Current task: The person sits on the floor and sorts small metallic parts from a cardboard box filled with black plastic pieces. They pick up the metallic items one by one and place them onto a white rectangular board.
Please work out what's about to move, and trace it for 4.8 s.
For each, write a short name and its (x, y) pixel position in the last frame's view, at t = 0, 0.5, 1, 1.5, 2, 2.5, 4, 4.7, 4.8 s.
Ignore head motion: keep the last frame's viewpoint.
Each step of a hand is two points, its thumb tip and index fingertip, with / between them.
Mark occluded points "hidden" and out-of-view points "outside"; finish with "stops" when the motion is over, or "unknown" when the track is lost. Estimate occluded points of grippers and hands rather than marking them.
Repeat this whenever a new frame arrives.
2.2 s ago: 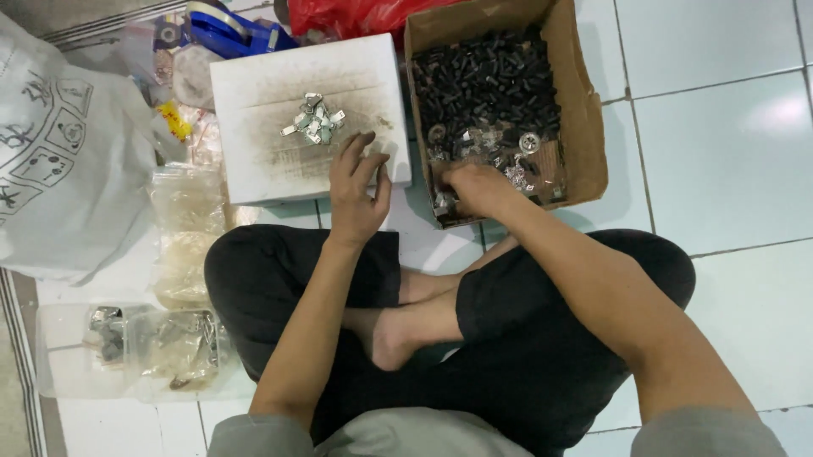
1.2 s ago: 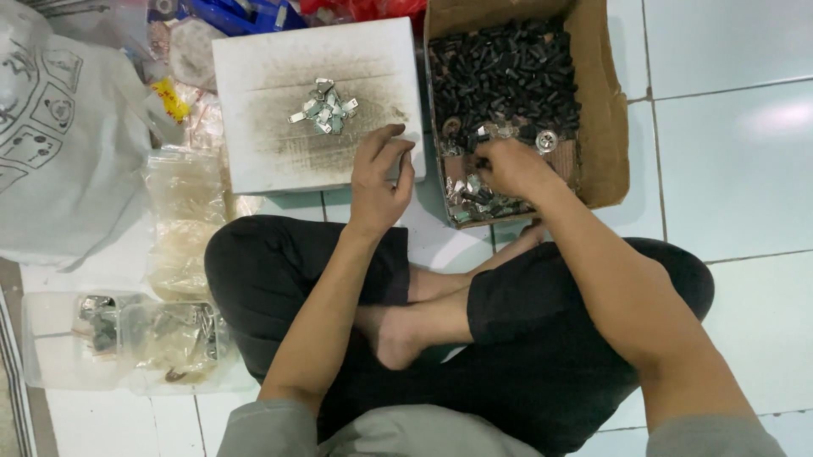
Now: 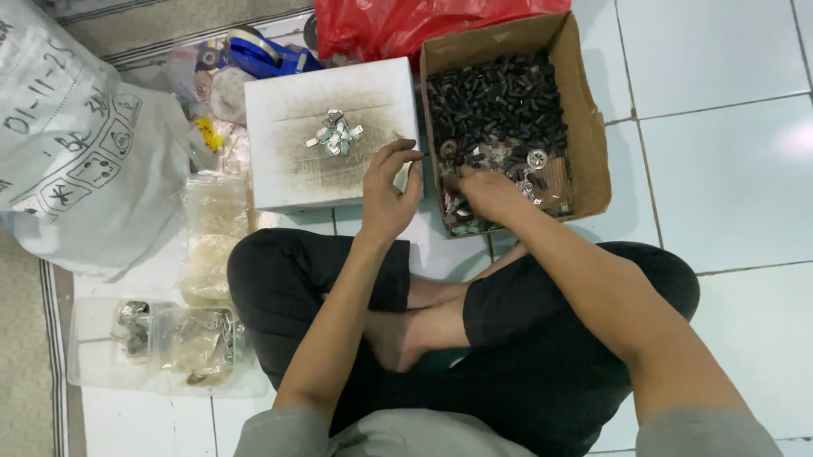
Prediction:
handful of small silver metal clips: hidden hidden (483, 151) (463, 151) (460, 147) (498, 155) (501, 153) (485, 158) (483, 156)
left hand: (413, 161)/(423, 154) (442, 142)/(451, 135) (477, 148)/(477, 138) (457, 142)/(466, 138) (455, 142)/(464, 138) (496, 154)/(499, 146) (488, 137)/(490, 138) stops
right hand: (472, 194)/(466, 192) (469, 188)/(471, 198) (492, 149)/(488, 149) (458, 205)/(468, 199) (467, 201)/(469, 198) (499, 152)/(504, 143) (508, 154)/(504, 135) (497, 143)/(499, 124) (495, 130)/(493, 118)

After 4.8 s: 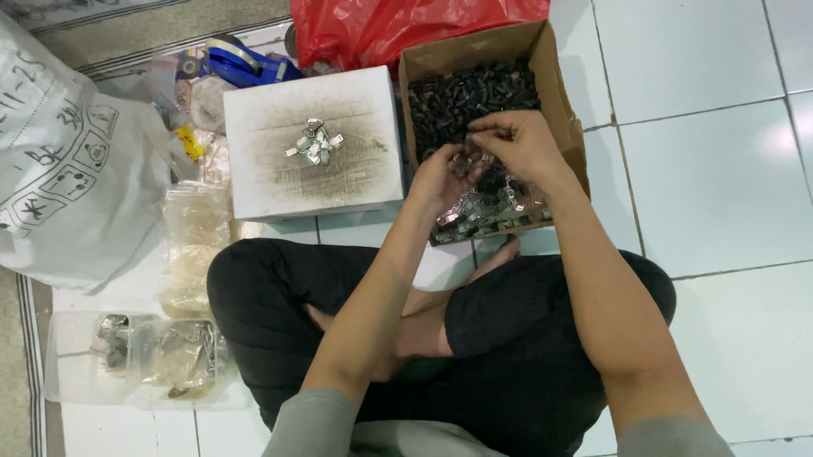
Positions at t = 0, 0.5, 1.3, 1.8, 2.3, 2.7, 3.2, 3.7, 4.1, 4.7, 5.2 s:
handful of small silver metal clips: (462, 163) (435, 162) (441, 162) (464, 173) hidden hidden hidden (459, 160) (457, 160) hidden hidden
left hand: (462, 145)/(469, 150) (436, 140)/(446, 148) (443, 140)/(453, 148) (463, 150)/(479, 159) (466, 177)/(467, 184) (463, 196)/(460, 196) (464, 196)/(462, 201) (472, 156)/(468, 170) (455, 147)/(453, 158) (447, 149)/(455, 159) (444, 150)/(455, 162)
right hand: (471, 138)/(469, 125) (452, 211)/(455, 207) (452, 209)/(459, 203) (496, 155)/(496, 153) (498, 207)/(505, 208) (491, 191)/(496, 189) (506, 181)/(501, 176) (487, 173)/(492, 168) (476, 210)/(475, 193) (484, 192)/(470, 176) (480, 190)/(477, 188)

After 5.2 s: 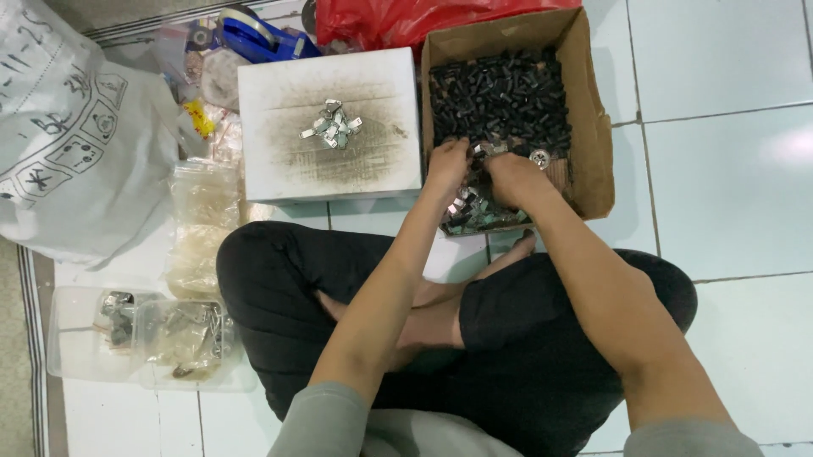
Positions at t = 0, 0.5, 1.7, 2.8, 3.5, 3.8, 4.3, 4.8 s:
handful of small silver metal clips: hidden (498, 151) (475, 149) (477, 156) (473, 163) (472, 166) (484, 140) (489, 137)
left hand: (465, 140)/(475, 153) (494, 156)/(491, 158) (469, 134)/(476, 127) (482, 136)/(490, 134) (488, 156)/(490, 157) (478, 140)/(482, 148) (482, 143)/(488, 119) (466, 129)/(485, 108)
right hand: (499, 183)/(494, 181) (494, 167)/(504, 163) (474, 193)/(480, 196) (501, 148)/(504, 145) (511, 141)/(510, 145) (479, 153)/(490, 145) (506, 124)/(489, 126) (511, 122)/(496, 123)

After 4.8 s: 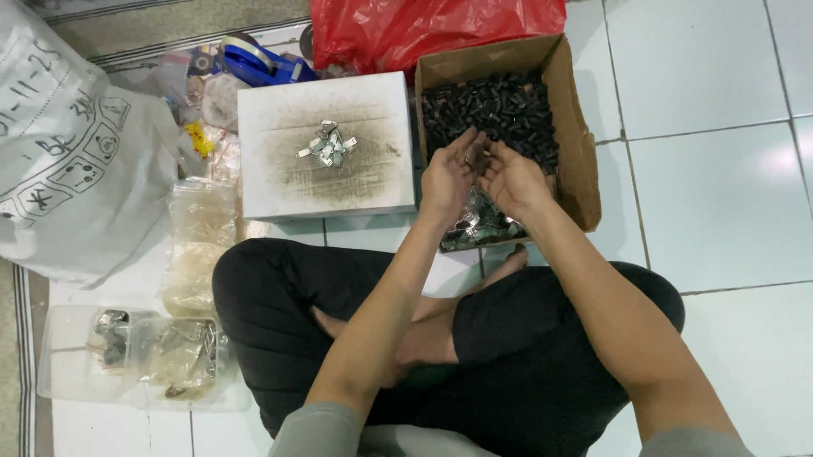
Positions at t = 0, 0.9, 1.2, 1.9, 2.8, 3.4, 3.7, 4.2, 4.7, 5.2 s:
handful of small silver metal clips: (478, 155) (486, 155) (467, 156) (337, 135) (330, 142) stops
left hand: (455, 147)/(473, 127) (413, 158)/(424, 128) (339, 172)/(344, 148) (314, 178)/(301, 127) (339, 165)/(328, 135) (499, 194)/(511, 188) (478, 193)/(477, 198) (469, 215)/(471, 216) (470, 203)/(470, 210) (483, 214)/(480, 219)
right hand: (499, 141)/(484, 141) (519, 122)/(475, 133) (505, 119)/(454, 136) (346, 123)/(350, 120) (499, 149)/(495, 135) (531, 196)/(534, 198) (534, 201)/(544, 205) (515, 204)/(516, 215) (514, 202)/(516, 199) (515, 216)/(520, 212)

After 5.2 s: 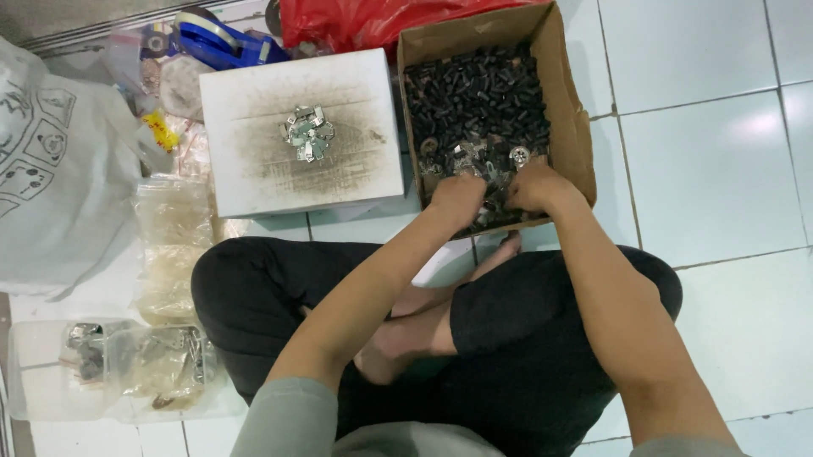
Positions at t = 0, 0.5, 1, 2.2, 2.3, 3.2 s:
left hand: (473, 199)/(470, 204) (478, 204)/(474, 208) (488, 184)/(487, 178) (462, 193)/(461, 198) (461, 190)/(460, 194) (460, 197)/(464, 189)
right hand: (506, 200)/(510, 194) (515, 188)/(528, 192) (499, 191)/(500, 187) (511, 184)/(514, 183) (515, 185)/(515, 182) (505, 192)/(504, 194)

